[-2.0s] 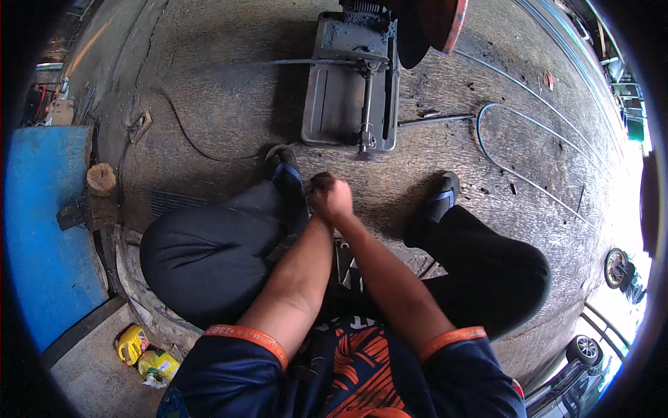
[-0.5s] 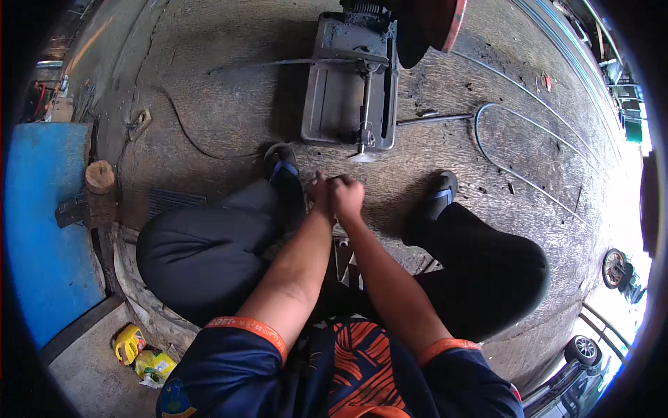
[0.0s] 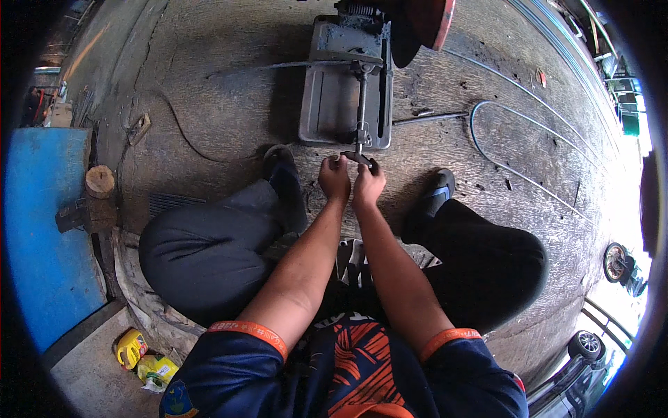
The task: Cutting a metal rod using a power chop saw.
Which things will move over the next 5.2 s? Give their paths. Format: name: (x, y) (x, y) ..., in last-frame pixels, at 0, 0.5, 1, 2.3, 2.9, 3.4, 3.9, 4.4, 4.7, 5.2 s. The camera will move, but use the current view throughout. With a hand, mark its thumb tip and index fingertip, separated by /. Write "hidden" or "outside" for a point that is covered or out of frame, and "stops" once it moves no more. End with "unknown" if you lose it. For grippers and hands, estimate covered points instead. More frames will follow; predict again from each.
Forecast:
long metal rod: (294, 64) (294, 64) (294, 64) (296, 67) (304, 64) (313, 68) (321, 71) (343, 71) (381, 77) (385, 75)
short metal rod: (430, 117) (430, 117) (430, 117) (430, 117) (430, 117) (430, 117) (430, 117) (430, 117) (431, 119) (420, 107)
small dark metal hand tool: (373, 166) (384, 161) (352, 165) (362, 175) (367, 198) (381, 174) (356, 202) (385, 165) (400, 145) (421, 117)
left hand: (343, 154)/(338, 157) (350, 121)/(347, 123) (358, 120)/(351, 119) (278, 71)/(280, 73) (294, 65)/(289, 72) (290, 60)/(291, 65) (292, 65)/(292, 70) (292, 66)/(292, 69) (288, 63)/(290, 64) (295, 53)/(303, 54)
right hand: (362, 165)/(365, 160) (374, 157)/(376, 157) (359, 155)/(354, 156) (368, 173)/(358, 167) (361, 201)/(360, 196) (374, 169)/(374, 166) (350, 207)/(348, 202) (465, 130)/(464, 128) (443, 117)/(448, 129) (437, 112)/(434, 114)

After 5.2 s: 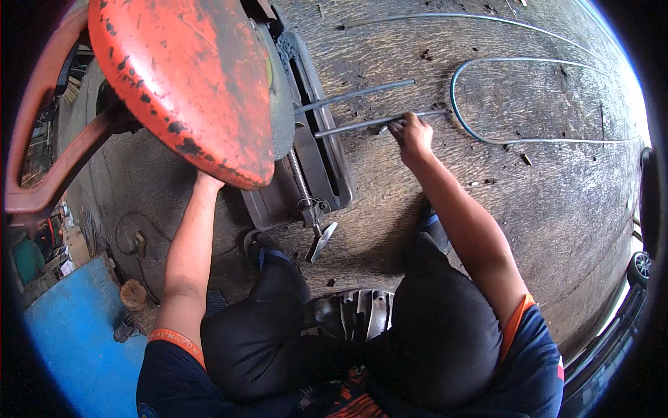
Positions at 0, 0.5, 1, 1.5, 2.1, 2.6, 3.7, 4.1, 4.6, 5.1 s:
red chop saw head: (172, 84) (172, 84) (172, 84) (172, 84) (172, 84) (172, 84) (172, 84) (195, 99) (216, 113) (216, 110)
short metal rod: (380, 122) (373, 106) (363, 97) (364, 94) (363, 94) (363, 93) (368, 88) (373, 88) stops
small dark metal hand tool: (388, 127) (386, 126) (375, 123) (376, 127) stops
left hand: (208, 140)/(218, 133) (203, 146)/(220, 135) stops
right hand: (407, 113)/(404, 116) (399, 95)/(395, 98) (386, 88)/(384, 89) (386, 82)/(383, 87) (386, 80)/(384, 86) (384, 81)/(383, 84) (392, 77)/(391, 82) (389, 77)/(388, 81) stops

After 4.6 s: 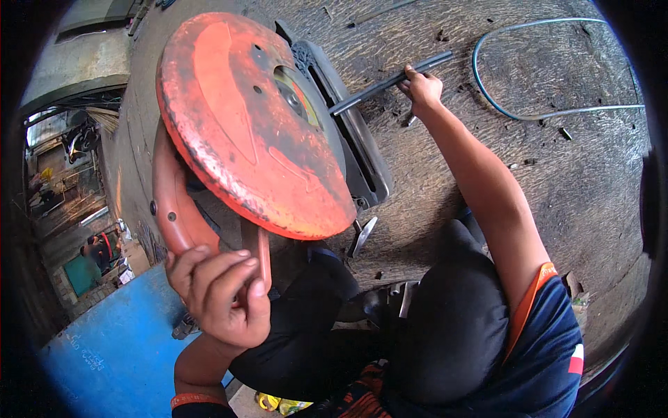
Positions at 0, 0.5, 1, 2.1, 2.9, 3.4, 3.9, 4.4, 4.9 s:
red chop saw head: (240, 136) (237, 133) (249, 140) (251, 143) (247, 142) (246, 142) (248, 141) (248, 143) (255, 142)
left hand: (249, 281)/(243, 264) (256, 278)/(253, 266) (289, 278)/(292, 270) (294, 279)/(304, 275) (293, 281)/(304, 278) (290, 281)/(303, 278) (293, 283)/(306, 280) (295, 282)/(307, 280) (298, 281)/(310, 277)

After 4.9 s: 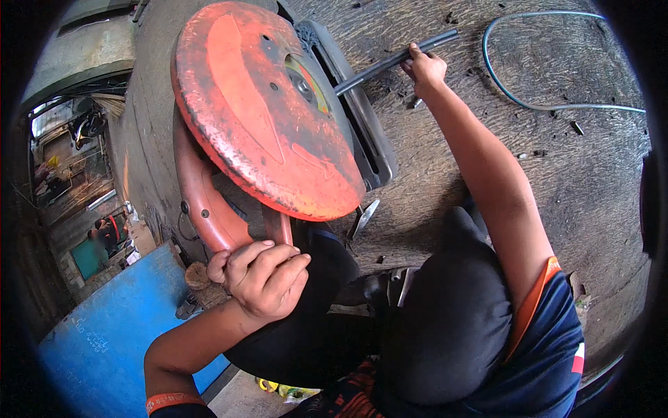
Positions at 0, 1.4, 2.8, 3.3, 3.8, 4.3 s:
red chop saw head: (256, 122) (256, 120) (237, 180) (247, 196) stops
long metal rod: (355, 79) (356, 77) (368, 116) stops
short metal rod: (398, 61) (398, 62) (428, 129) stops
vise screw with T-handle: (364, 219) (364, 219) (364, 219) (371, 204) (370, 201) (377, 193)
small dark metal hand tool: (415, 101) (412, 103) (445, 198) (370, 218) (388, 210) (384, 200)
left hand: (291, 264)/(302, 260) (293, 261)/(302, 257) (305, 245)/(304, 243) (302, 234)/(303, 233) stops
right hand: (411, 44)/(409, 51) (411, 47)/(409, 53) (433, 202)/(428, 178) (379, 203)/(379, 198) (392, 196)/(396, 195) (395, 192)/(385, 189)

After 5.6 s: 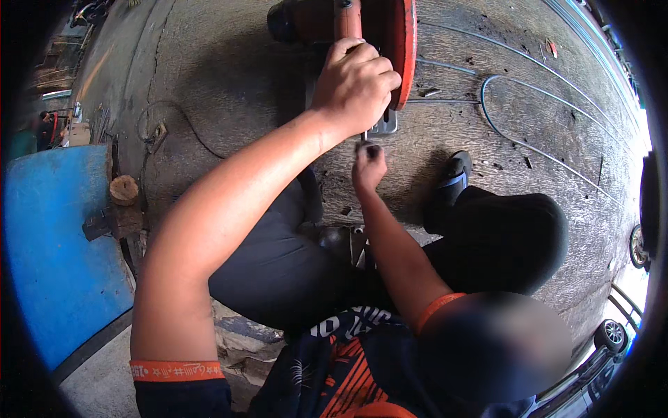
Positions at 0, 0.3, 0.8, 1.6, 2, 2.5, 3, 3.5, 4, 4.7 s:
red chop saw head: (376, 34) (378, 35) (379, 37) (381, 36) (376, 36) (373, 34) (373, 35) (374, 36) (389, 25) (364, 27)
vise screw with T-handle: (366, 147) (362, 145) (365, 142) (369, 143) (369, 142) (370, 138) (368, 139) (369, 139) (369, 138) (349, 135)
small dark metal hand tool: (373, 153) hidden hidden hidden hidden hidden hidden hidden hidden (387, 135)
left hand: (386, 86)/(390, 83) (385, 85)/(389, 83) (388, 85)/(392, 84) (388, 84)/(391, 83) (387, 85)/(390, 83) (385, 85)/(389, 84) (384, 85)/(388, 84) (386, 84)/(389, 84) (388, 35)/(382, 21) (345, 140)/(360, 140)
right hand: (359, 150)/(375, 141) (362, 157)/(380, 155) (372, 153)/(378, 158) (368, 143)/(368, 146) (372, 144)/(370, 144) (360, 147)/(373, 138) (362, 139)/(360, 140) (356, 146)/(372, 138) (366, 135)/(366, 139) (381, 135)/(387, 134)

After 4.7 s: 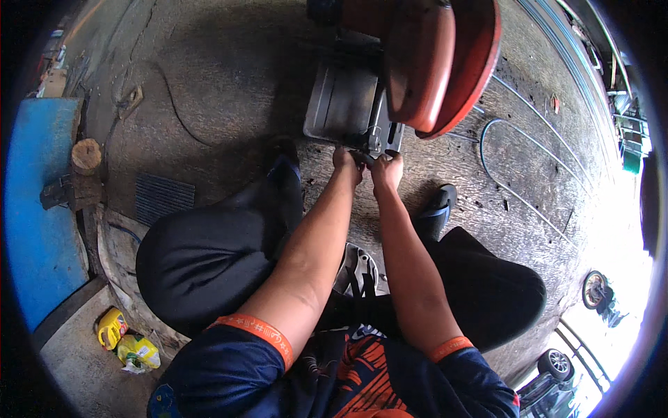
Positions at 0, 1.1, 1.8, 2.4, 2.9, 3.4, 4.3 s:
red chop saw head: (438, 57) (438, 57) (438, 57) (438, 57) (438, 57) (438, 57) (458, 34)
vise screw with T-handle: (368, 159) (380, 165) (371, 161) (369, 159) (375, 161) (377, 165) (384, 175)
small dark metal hand tool: (388, 156) (417, 164) (413, 149) (406, 144) (415, 159) hidden hidden
left hand: (341, 148)/(355, 151) (354, 151)/(362, 148) (337, 152)/(345, 149) (340, 144)/(349, 140) (341, 140)/(347, 144) (341, 143)/(347, 148) (455, 21)/outside
right hand: (384, 155)/(388, 154) (401, 167)/(406, 169) (401, 151)/(409, 153) (398, 155)/(405, 149) (408, 162)/(416, 157) (402, 169)/(409, 169) (479, 35)/(514, 20)

